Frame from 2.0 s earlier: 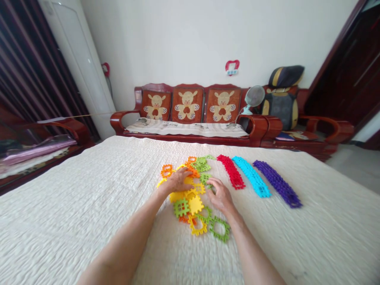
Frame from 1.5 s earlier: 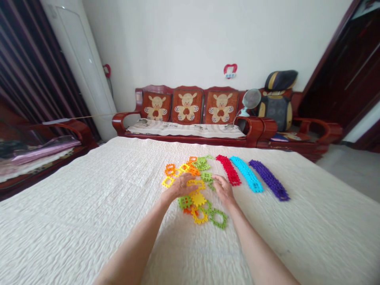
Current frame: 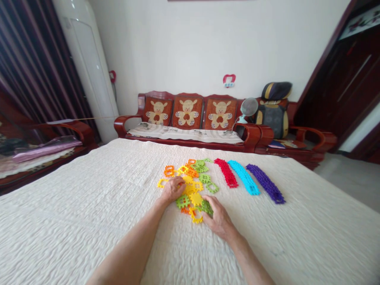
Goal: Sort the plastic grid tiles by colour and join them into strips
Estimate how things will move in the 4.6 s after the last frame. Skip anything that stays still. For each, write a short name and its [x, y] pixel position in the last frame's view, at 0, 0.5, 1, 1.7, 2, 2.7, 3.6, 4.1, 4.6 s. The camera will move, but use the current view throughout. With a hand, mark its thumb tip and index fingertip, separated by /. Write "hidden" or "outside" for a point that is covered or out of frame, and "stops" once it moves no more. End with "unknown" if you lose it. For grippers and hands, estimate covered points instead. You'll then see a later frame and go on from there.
green round-hole tile: [208, 207] [207, 207] [206, 207] [209, 205] [208, 204] [196, 168] stops
green window grid tile: [183, 201] [183, 201] [183, 201] [183, 201] [183, 201] [183, 201] [204, 178] [200, 163] [190, 164]
solid yellow square tile: [196, 199] [195, 198] [194, 198] [188, 185] [186, 180] hidden hidden hidden hidden
left hand: [185, 184]/[187, 184] [200, 203]/[201, 194] [197, 202]/[199, 192] [184, 186]/[187, 181] [179, 178]/[180, 175] [172, 178]/[175, 173] stops
right hand: [205, 212]/[202, 196] [205, 210]/[201, 196] [204, 211]/[200, 197] [207, 207]/[203, 196] [207, 206]/[202, 196] [193, 193]/[188, 185] [202, 180]/[201, 173] [199, 165]/[200, 160] [197, 168]/[196, 166]

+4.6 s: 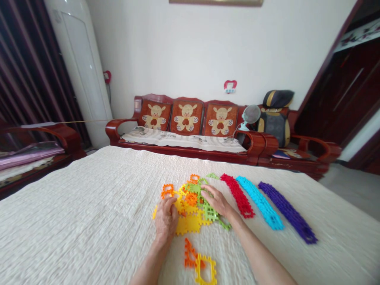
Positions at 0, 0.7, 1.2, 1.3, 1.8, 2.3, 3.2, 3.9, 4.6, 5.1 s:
left hand: [172, 205]/[176, 200] [173, 206]/[177, 202] [170, 184]/[175, 179] [167, 180]/[169, 177] [175, 177]/[177, 175] [168, 177]/[170, 175] stops
right hand: [204, 193]/[201, 188] [217, 194]/[211, 195] [216, 196]/[211, 195] [217, 196]/[211, 195] [217, 197]/[212, 194] [208, 188]/[204, 177] [216, 179]/[213, 177] [209, 181]/[214, 179] [209, 180]/[215, 178] [204, 182]/[204, 180]

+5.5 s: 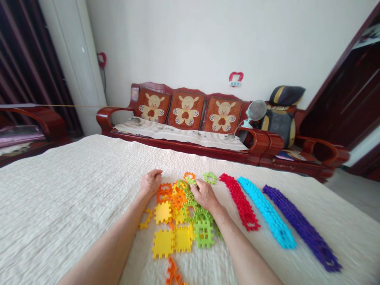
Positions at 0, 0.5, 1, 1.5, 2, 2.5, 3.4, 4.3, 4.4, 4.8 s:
green window grid tile: [191, 183] [200, 178] [209, 190] hidden hidden hidden hidden hidden hidden hidden
left hand: [159, 175]/[162, 173] [159, 174]/[161, 172] [159, 175]/[162, 173] [159, 175]/[162, 173] [159, 175]/[162, 172] [159, 175]/[162, 172] [167, 175]/[170, 172] [178, 192]/[182, 192] [176, 188]/[180, 183] [177, 190]/[181, 184]
right hand: [193, 185]/[192, 188] [201, 182]/[200, 179] [206, 191]/[212, 185] [206, 180]/[212, 171] [206, 180]/[213, 173] stops

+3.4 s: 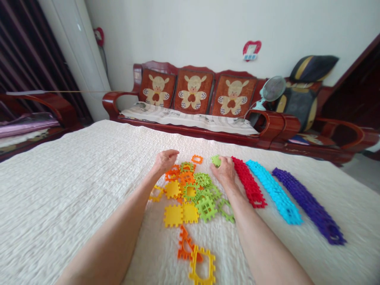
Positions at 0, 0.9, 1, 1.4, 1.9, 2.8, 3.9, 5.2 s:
green window grid tile: [187, 167] [189, 169] [186, 164] [187, 167] [184, 176] stops
left hand: [175, 157]/[178, 155] [187, 173]/[190, 173] [185, 169]/[188, 165] [186, 171]/[190, 165] [186, 166]/[187, 166] [160, 156]/[163, 155] stops
right hand: [214, 164]/[219, 159] [215, 165]/[219, 158] [215, 165]/[219, 158] [215, 164]/[219, 158] [217, 162]/[220, 157] [208, 168]/[206, 165] [202, 174]/[200, 173] [201, 177]/[195, 172]

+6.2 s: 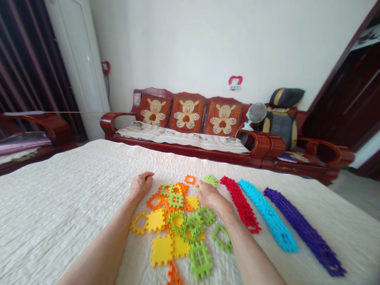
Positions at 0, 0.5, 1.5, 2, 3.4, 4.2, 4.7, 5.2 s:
solid green square tile: [211, 180] [209, 182] [204, 179] [193, 182] stops
green frame tile: hidden hidden hidden hidden [209, 186] [209, 176] [209, 176] [210, 183]
right hand: [199, 193]/[195, 187] [213, 192]/[209, 176] [205, 185]/[205, 173] [199, 179]/[197, 171] [212, 195]/[207, 185] [212, 180]/[209, 171] [212, 182]/[208, 173] [215, 180]/[210, 174]

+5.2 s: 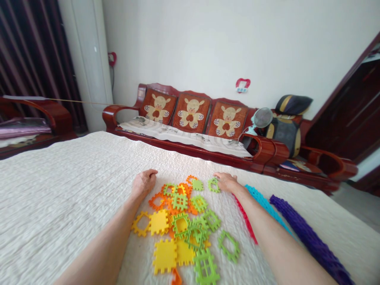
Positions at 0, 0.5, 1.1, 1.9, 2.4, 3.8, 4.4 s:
right hand: [220, 183]/[214, 177] [219, 183]/[213, 178] [217, 191]/[208, 187] [215, 184]/[209, 177] [217, 186]/[210, 176] [217, 184]/[210, 175] [203, 190]/[198, 179]

